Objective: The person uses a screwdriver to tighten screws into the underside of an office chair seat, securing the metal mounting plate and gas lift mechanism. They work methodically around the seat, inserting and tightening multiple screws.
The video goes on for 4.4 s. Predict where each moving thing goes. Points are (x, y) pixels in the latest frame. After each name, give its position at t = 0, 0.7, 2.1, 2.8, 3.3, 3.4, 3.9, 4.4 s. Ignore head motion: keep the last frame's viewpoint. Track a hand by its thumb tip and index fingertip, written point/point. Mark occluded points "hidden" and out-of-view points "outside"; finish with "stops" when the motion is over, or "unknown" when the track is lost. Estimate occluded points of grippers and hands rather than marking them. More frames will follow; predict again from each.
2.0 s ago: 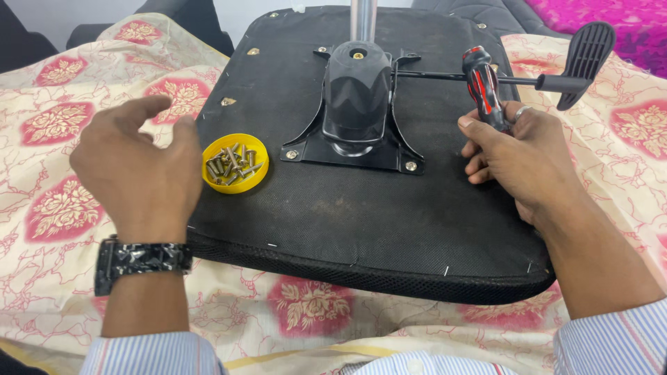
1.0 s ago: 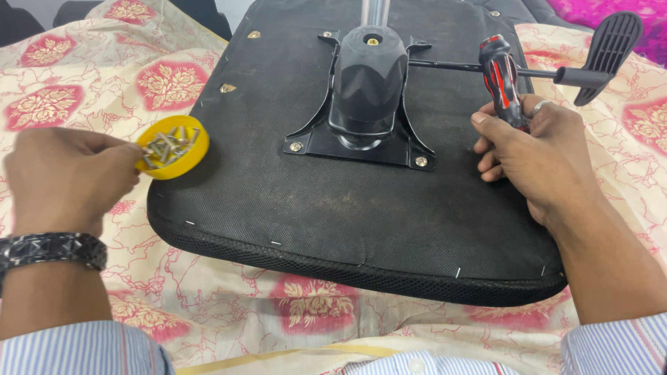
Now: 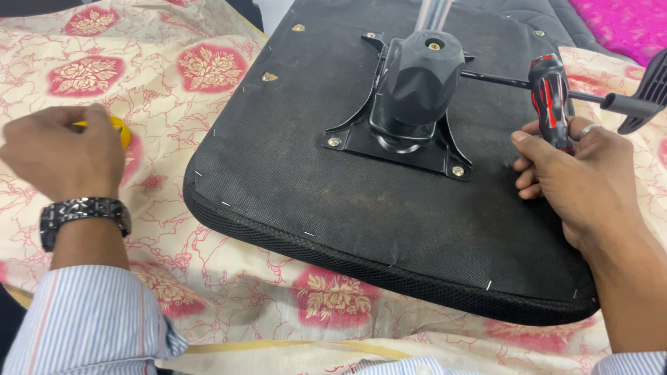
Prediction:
yellow lid holding screws: (113, 132) (95, 138) stops
red and black screwdriver: (553, 112) (581, 118) (544, 127) outside outside outside (651, 160) (644, 160)
black office chair seat with mounting plate and gas lift: (401, 151) (401, 151) (417, 143) (441, 145) stops
left hand: (89, 121)/(84, 122) (241, 80)/(232, 85) (412, 147)/(361, 93) (370, 122)/(352, 91) (435, 111)/(418, 137) (438, 108)/(423, 135) (441, 116)/(413, 95) (480, 120)/(411, 62)
right hand: (518, 136)/(526, 136) (588, 109)/(561, 115) (544, 132)/(536, 135) outside outside outside (601, 164)/(618, 172) (585, 166)/(609, 178)

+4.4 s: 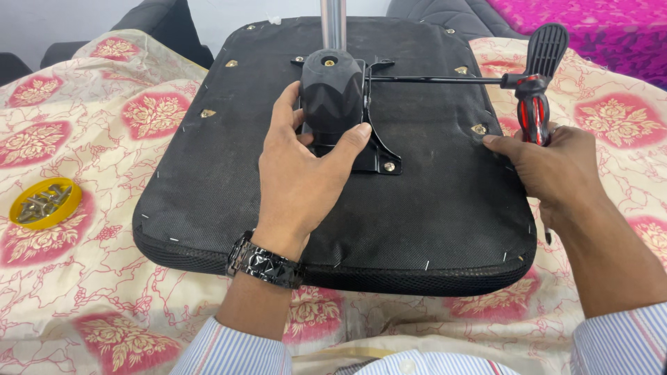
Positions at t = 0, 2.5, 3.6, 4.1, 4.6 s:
red and black screwdriver: (536, 127) (127, 275) (512, 309) (525, 293) (432, 231)
black office chair seat with mounting plate and gas lift: (336, 151) (339, 218) (383, 170) hidden hidden
left hand: (362, 120)/(298, 81) (192, 279)/(202, 255) outside/(473, 350) (550, 352)/(511, 331) (476, 309)/(452, 306)

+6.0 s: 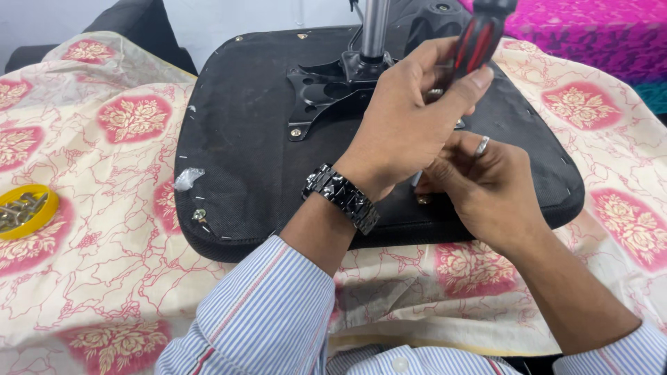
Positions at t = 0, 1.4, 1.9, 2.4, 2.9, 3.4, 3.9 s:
red and black screwdriver: (471, 57) (479, 82) (484, 84) (472, 84) (469, 88) (478, 87) (452, 89)
left hand: (484, 79)/(478, 54) (493, 114)/(496, 93) (478, 125)/(484, 119) (474, 132)/(451, 107) (457, 149)/(461, 117) (469, 134)/(475, 114) (463, 128)/(438, 128)
right hand: (428, 161)/(417, 158) (446, 169)/(438, 157) (442, 174)/(437, 160) (439, 173)/(437, 165) (437, 173)/(431, 162) (436, 178)/(429, 163) (434, 173)/(433, 158)

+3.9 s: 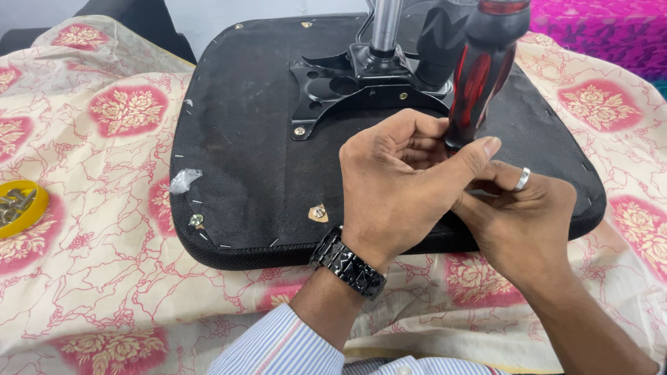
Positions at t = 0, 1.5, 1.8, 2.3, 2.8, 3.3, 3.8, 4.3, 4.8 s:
red and black screwdriver: (475, 94) (505, 110) (488, 100) (520, 107) (514, 133) (517, 131) (498, 133) (472, 137) (491, 130)
left hand: (489, 142)/(458, 138) (468, 172)/(471, 155) (465, 171)/(458, 160) (477, 176)/(477, 160) (480, 190)/(473, 174) (477, 187)/(474, 169) (473, 184)/(472, 161) (466, 183)/(460, 171) (473, 182)/(469, 169)
right hand: (449, 184)/(448, 167) (450, 187)/(444, 177) (449, 188)/(448, 177) (454, 185)/(447, 182) (450, 193)/(455, 192) (461, 187)/(465, 194) (447, 187)/(449, 191) (441, 197)/(445, 190) (446, 197)/(440, 185)

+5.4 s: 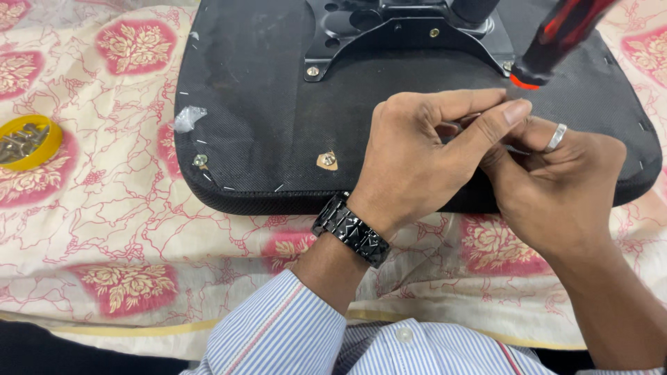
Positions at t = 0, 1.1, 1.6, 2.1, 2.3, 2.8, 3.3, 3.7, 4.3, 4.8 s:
red and black screwdriver: (550, 46) (553, 35) (562, 26) (540, 41) (557, 45) (553, 44) (557, 57) (556, 65) (537, 42) (554, 17)
left hand: (517, 117)/(508, 100) (509, 115)/(505, 103) (505, 110)/(504, 91) (508, 120)/(499, 111) (514, 127)/(502, 113) (507, 118)/(499, 104) (514, 124)/(507, 113) (518, 123)/(503, 120) (512, 133)/(487, 124) (516, 108)/(503, 96)
right hand: (484, 134)/(480, 123) (474, 131)/(472, 118) (484, 134)/(474, 125) (473, 136)/(477, 118) (478, 136)/(478, 126) (475, 135)/(474, 123) (480, 138)/(474, 130) (476, 138)/(474, 128) (466, 148)/(472, 136) (482, 142)/(474, 133)

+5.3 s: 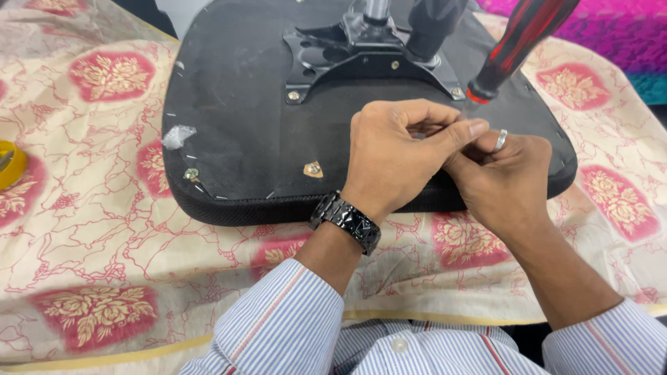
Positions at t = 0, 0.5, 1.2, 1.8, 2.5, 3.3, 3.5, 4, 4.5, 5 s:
red and black screwdriver: (502, 60) (503, 56) (486, 58) (483, 65) (489, 61) (492, 72) (488, 70) (492, 76) (474, 85) (476, 85)
left hand: (474, 130)/(461, 125) (475, 125)/(462, 119) (467, 124)/(458, 115) (469, 125)/(461, 118) (465, 125)/(454, 112) (463, 129)/(458, 116) (458, 124)/(457, 109) (463, 129)/(453, 120) (465, 134)/(456, 125) (463, 128)/(452, 113)
right hand: (444, 144)/(441, 143) (441, 137)/(438, 136) (439, 144)/(434, 138) (440, 143)/(435, 132) (441, 143)/(435, 132) (441, 144)/(435, 136) (438, 144)/(431, 137) (433, 146)/(429, 132) (433, 153)/(428, 141) (436, 144)/(432, 135)

